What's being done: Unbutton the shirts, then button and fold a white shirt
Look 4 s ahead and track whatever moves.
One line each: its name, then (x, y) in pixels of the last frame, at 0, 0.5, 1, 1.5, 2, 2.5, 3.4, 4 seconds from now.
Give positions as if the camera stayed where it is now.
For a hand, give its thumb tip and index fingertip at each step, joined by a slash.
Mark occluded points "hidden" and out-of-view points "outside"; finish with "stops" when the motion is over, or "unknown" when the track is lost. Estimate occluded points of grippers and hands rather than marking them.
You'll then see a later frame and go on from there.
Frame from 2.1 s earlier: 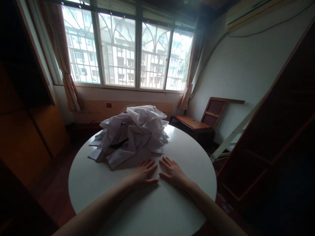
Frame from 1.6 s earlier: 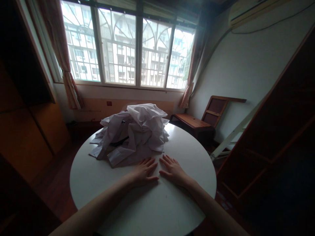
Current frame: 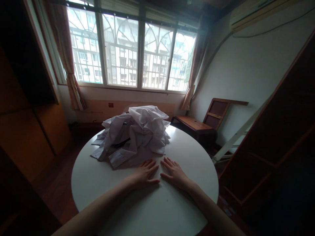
white button-up shirt: (149, 125) (149, 125) (149, 125) (149, 125) (144, 122) (150, 124) (159, 129) (162, 132)

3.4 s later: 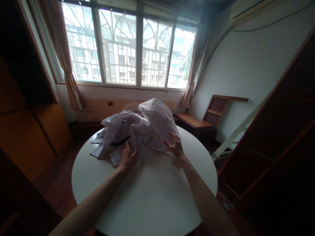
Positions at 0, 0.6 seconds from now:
right hand: (167, 141)/(169, 134) (159, 145)/(164, 137)

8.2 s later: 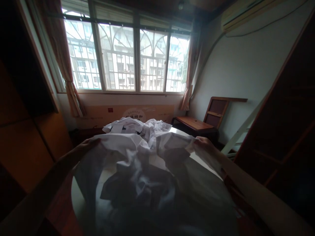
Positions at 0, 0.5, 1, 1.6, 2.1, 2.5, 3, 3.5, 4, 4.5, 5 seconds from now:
white button-up shirt: (148, 180) (151, 188) (151, 189) (152, 172) (153, 176) (166, 185) (160, 184) (155, 193) (154, 187) (153, 183) (151, 184)
right hand: (192, 141)/(191, 145) (188, 142)/(188, 141) (172, 162)/(173, 161) (179, 146)/(176, 138) (177, 199)/(175, 200) (220, 161)/(202, 162) (186, 162)/(187, 155) (190, 157)/(188, 156) (171, 157)/(172, 155) (175, 150)/(174, 151) (159, 145)/(161, 138)

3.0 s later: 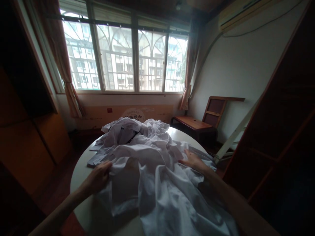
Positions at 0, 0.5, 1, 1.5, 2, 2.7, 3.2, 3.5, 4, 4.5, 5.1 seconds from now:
white button-up shirt: (155, 180) (150, 188) (150, 184) (148, 179) (148, 181) (146, 180) (148, 180) (149, 181) (149, 184) stops
left hand: (108, 171)/(110, 173) (93, 149)/(95, 151) (130, 157)/(130, 150) (125, 144)/(125, 142) (139, 140)/(138, 136) (138, 138)/(134, 136) (146, 144)/(137, 135) (145, 145)/(142, 137) (149, 146)/(150, 147) stops
right hand: (181, 159)/(182, 153) (184, 155)/(182, 153) (167, 155)/(168, 153) (170, 148)/(170, 149) (155, 144)/(158, 136) (161, 123)/(158, 126) (149, 146)/(152, 146) (156, 145)/(154, 142) (155, 146)/(153, 145) (154, 149)/(155, 148) (157, 146)/(156, 145)

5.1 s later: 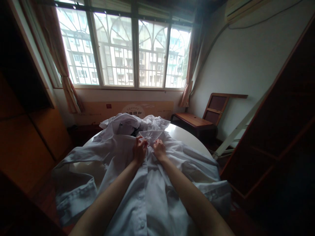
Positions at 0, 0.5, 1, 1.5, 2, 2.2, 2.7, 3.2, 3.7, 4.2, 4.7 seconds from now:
left hand: (146, 144)/(147, 144) (146, 145)/(147, 145) (148, 145)/(149, 145) (146, 143)/(148, 143) (148, 143)/(148, 144) (147, 144)/(148, 144) (147, 144)/(148, 145) (147, 145)/(147, 146) (147, 145)/(147, 145) (146, 143)/(145, 143) (140, 143)/(141, 139)
right hand: (156, 143)/(155, 143) (154, 143)/(154, 143) (151, 143)/(149, 144) (150, 143)/(148, 144) (148, 144)/(148, 144) (148, 144)/(147, 144) (149, 144)/(148, 144) (148, 145)/(147, 145) (149, 144)/(148, 144) (150, 143)/(149, 143) (157, 139)/(154, 141)

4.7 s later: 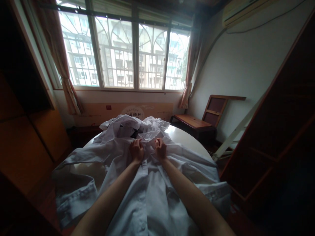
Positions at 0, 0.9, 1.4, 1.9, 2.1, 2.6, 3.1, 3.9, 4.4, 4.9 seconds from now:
white button-up shirt: (147, 186) (146, 177) (142, 168) (146, 179) (147, 180) (147, 181) (147, 179) (148, 181) stops
left hand: (140, 145)/(142, 140) (136, 136)/(139, 134) (119, 125)/(118, 129) (138, 143)/(134, 146) (148, 162)/(144, 163) (146, 163)/(143, 165) (148, 160)/(147, 163) (147, 149)/(149, 148) (148, 152)/(149, 150) (148, 154)/(151, 151)
right hand: (157, 141)/(155, 143) (143, 133)/(144, 134) (150, 105)/(149, 107) (151, 134)/(152, 134) (154, 145)/(153, 139) (150, 144)/(154, 144) (149, 131)/(148, 134) (155, 160)/(158, 157) (157, 147)/(155, 145) (148, 156)/(152, 160)

